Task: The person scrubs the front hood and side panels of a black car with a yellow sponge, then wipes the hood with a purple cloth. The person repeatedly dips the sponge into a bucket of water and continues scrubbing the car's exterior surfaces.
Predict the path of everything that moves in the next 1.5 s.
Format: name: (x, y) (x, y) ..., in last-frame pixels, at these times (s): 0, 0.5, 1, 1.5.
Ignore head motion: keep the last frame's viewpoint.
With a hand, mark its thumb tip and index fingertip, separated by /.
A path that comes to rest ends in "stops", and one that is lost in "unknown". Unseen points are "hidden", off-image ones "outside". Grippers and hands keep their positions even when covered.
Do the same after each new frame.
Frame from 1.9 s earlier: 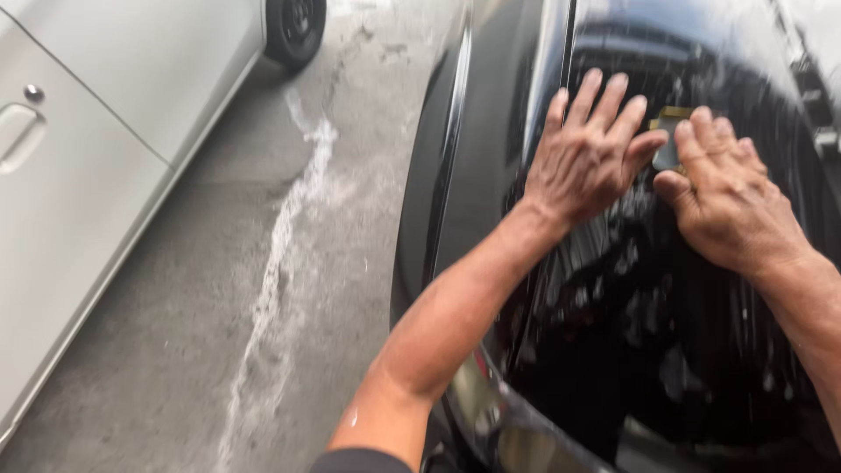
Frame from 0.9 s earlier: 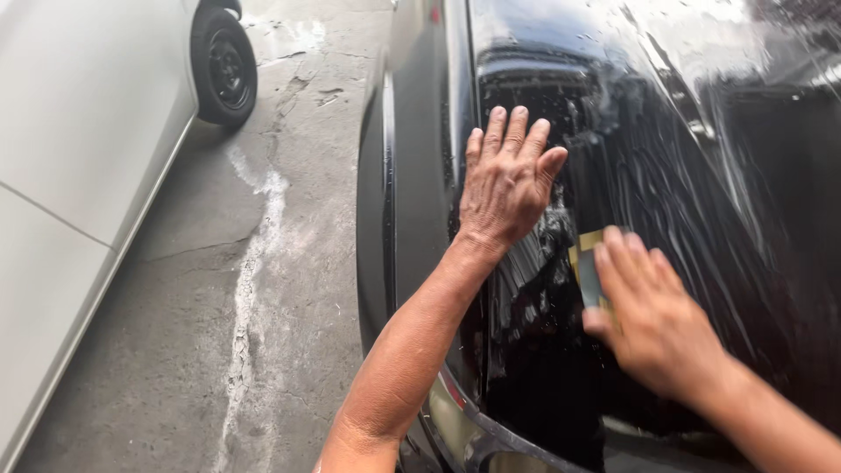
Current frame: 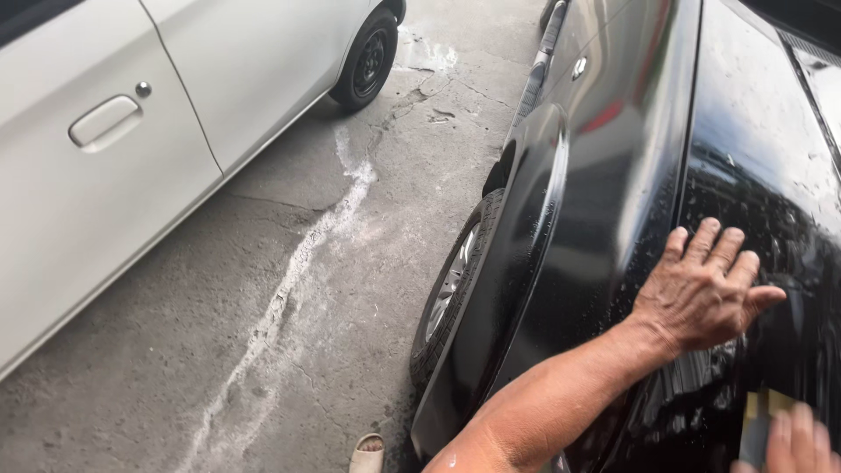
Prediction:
yellow sponge with gray pad: (765, 428) (760, 369) (781, 263) outside
left hand: (777, 296)/(734, 265) (761, 303)/(726, 271) (742, 300)/(725, 263) (786, 328)/(769, 278)
right hand: (737, 404)/(780, 366) (743, 400)/(786, 358) (754, 269)/(796, 240) outside

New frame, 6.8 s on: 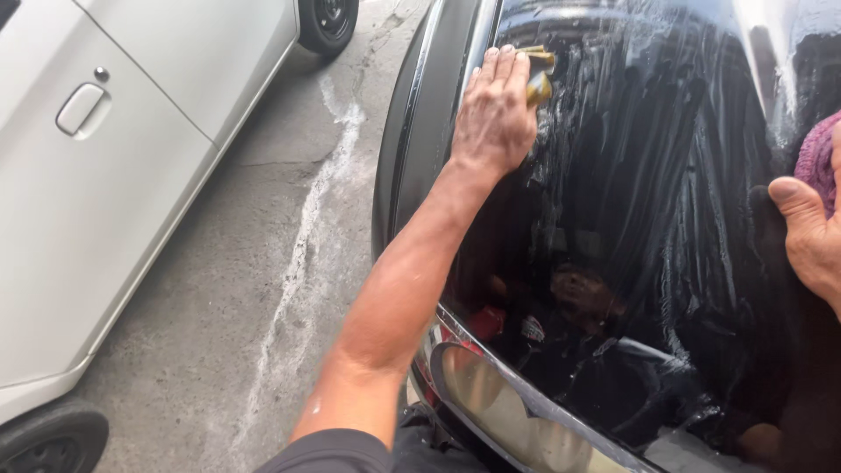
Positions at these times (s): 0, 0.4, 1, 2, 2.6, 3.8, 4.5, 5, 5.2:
yellow sponge with gray pad: (534, 76) (516, 116) (536, 43) (548, 199) (567, 132) (548, 179) (549, 39) (543, 207) (537, 235)
purple cloth: hidden (821, 165) outside outside outside outside outside (718, 94) (650, 46)
left hand: (526, 93)/(520, 49) (504, 135)/(504, 97) (548, 56)/(527, 14) (514, 220)/(543, 170) (541, 156)/(559, 114) (524, 200)/(549, 163) (542, 62)/(550, 21) (522, 234)/(540, 185) (523, 254)/(538, 205)

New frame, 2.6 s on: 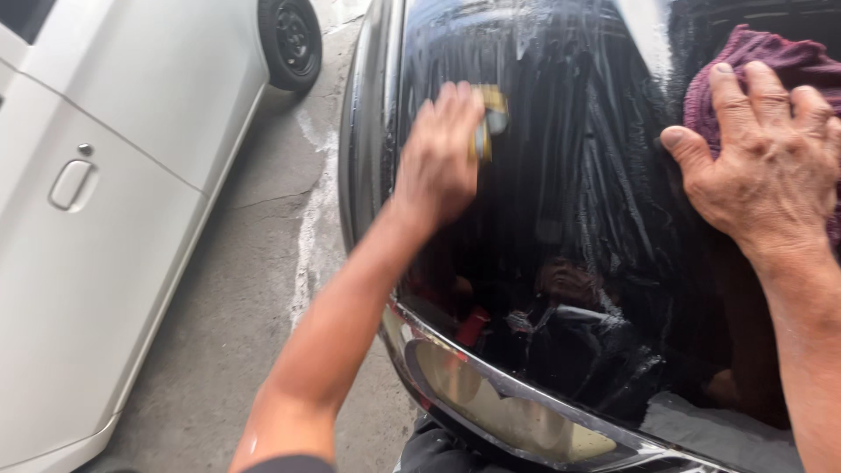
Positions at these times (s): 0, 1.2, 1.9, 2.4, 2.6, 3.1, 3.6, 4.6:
yellow sponge with gray pad: (488, 118) (480, 165) (464, 34) (479, 193) (479, 220) (495, 252) (487, 295) (449, 271)
purple cloth: (767, 95) (779, 106) (778, 105) (616, 56) (547, 24) (587, 83) (579, 92) (618, 82)
left hand: (470, 145)/(476, 103) (461, 189)/(477, 150) (462, 57)/(462, 18) (465, 222)/(470, 172) (471, 241)/(472, 191) (504, 288)/(471, 247) (494, 298)/(453, 276) (473, 283)/(434, 270)
right hand: (659, 132)/(721, 78) (653, 135)/(713, 69) (660, 145)/(711, 89) (558, 108)/(569, 54) (494, 75)/(497, 21) (598, 137)/(602, 76) (589, 148)/(590, 91) (598, 148)/(595, 82)

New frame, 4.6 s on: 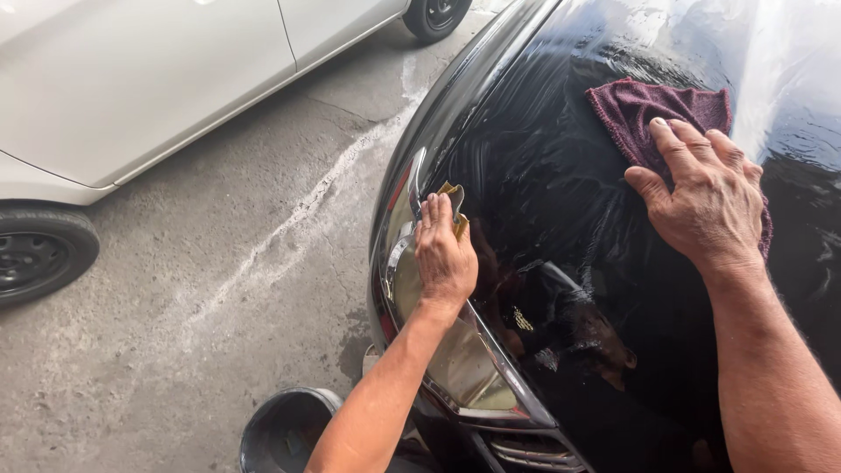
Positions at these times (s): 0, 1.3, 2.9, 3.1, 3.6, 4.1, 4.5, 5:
yellow sponge with gray pad: (453, 210) (472, 178) (454, 219) (478, 173) (504, 139) (554, 93) (574, 95) (548, 105)
purple cloth: (673, 131) (641, 124) hidden (668, 134) (662, 138) (662, 145) stops
left hand: (466, 230)/(443, 203) (472, 206)/(459, 169) (458, 222)/(442, 192) (477, 196)/(464, 160) (492, 166)/(492, 132) (543, 117)/(550, 75) (547, 116)/(569, 79) (529, 117)/(551, 89)

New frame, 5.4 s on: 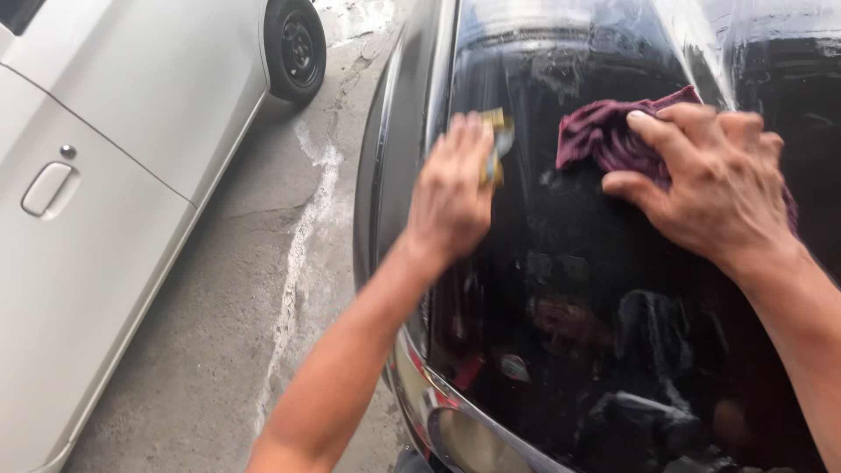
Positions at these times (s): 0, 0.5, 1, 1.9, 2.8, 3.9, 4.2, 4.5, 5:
yellow sponge with gray pad: (495, 145) (501, 196) (485, 91) (516, 6) (524, 102) (486, 128) outside (491, 151) (513, 140)
purple cloth: (641, 139) (650, 80) (672, 104) (676, 105) (714, 98) (667, 114) (665, 114) (661, 114) (657, 111)
left hand: (484, 167)/(482, 122) (493, 203)/(490, 159) (478, 112)/(481, 67) (503, 27)/outside (505, 115)/(504, 74) (470, 138)/(480, 94) (510, 18)/outside (471, 156)/(492, 113) (491, 148)/(509, 104)
right hand: (608, 189)/(643, 128) (634, 105)/(672, 85) (637, 128)/(692, 101) (660, 140)/(705, 109) (707, 140)/(744, 118) (635, 142)/(686, 108) (634, 145)/(683, 111) (623, 143)/(673, 111) (621, 141)/(672, 109)

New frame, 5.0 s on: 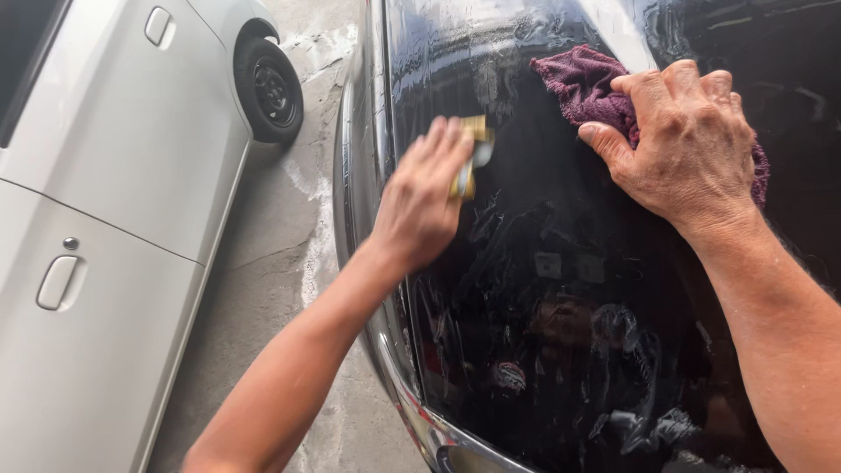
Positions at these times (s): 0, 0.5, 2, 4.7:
yellow sponge with gray pad: (472, 154) (486, 91) (522, 27) (455, 134)
purple cloth: (610, 99) (606, 103) (625, 96) (635, 92)
left hand: (452, 166)/(460, 120) (471, 113)/(474, 66) (515, 44)/(519, 14) (444, 141)/(451, 96)
right hand: (579, 136)/(626, 93) (571, 135)/(615, 86) (583, 116)/(636, 77) (604, 110)/(654, 76)

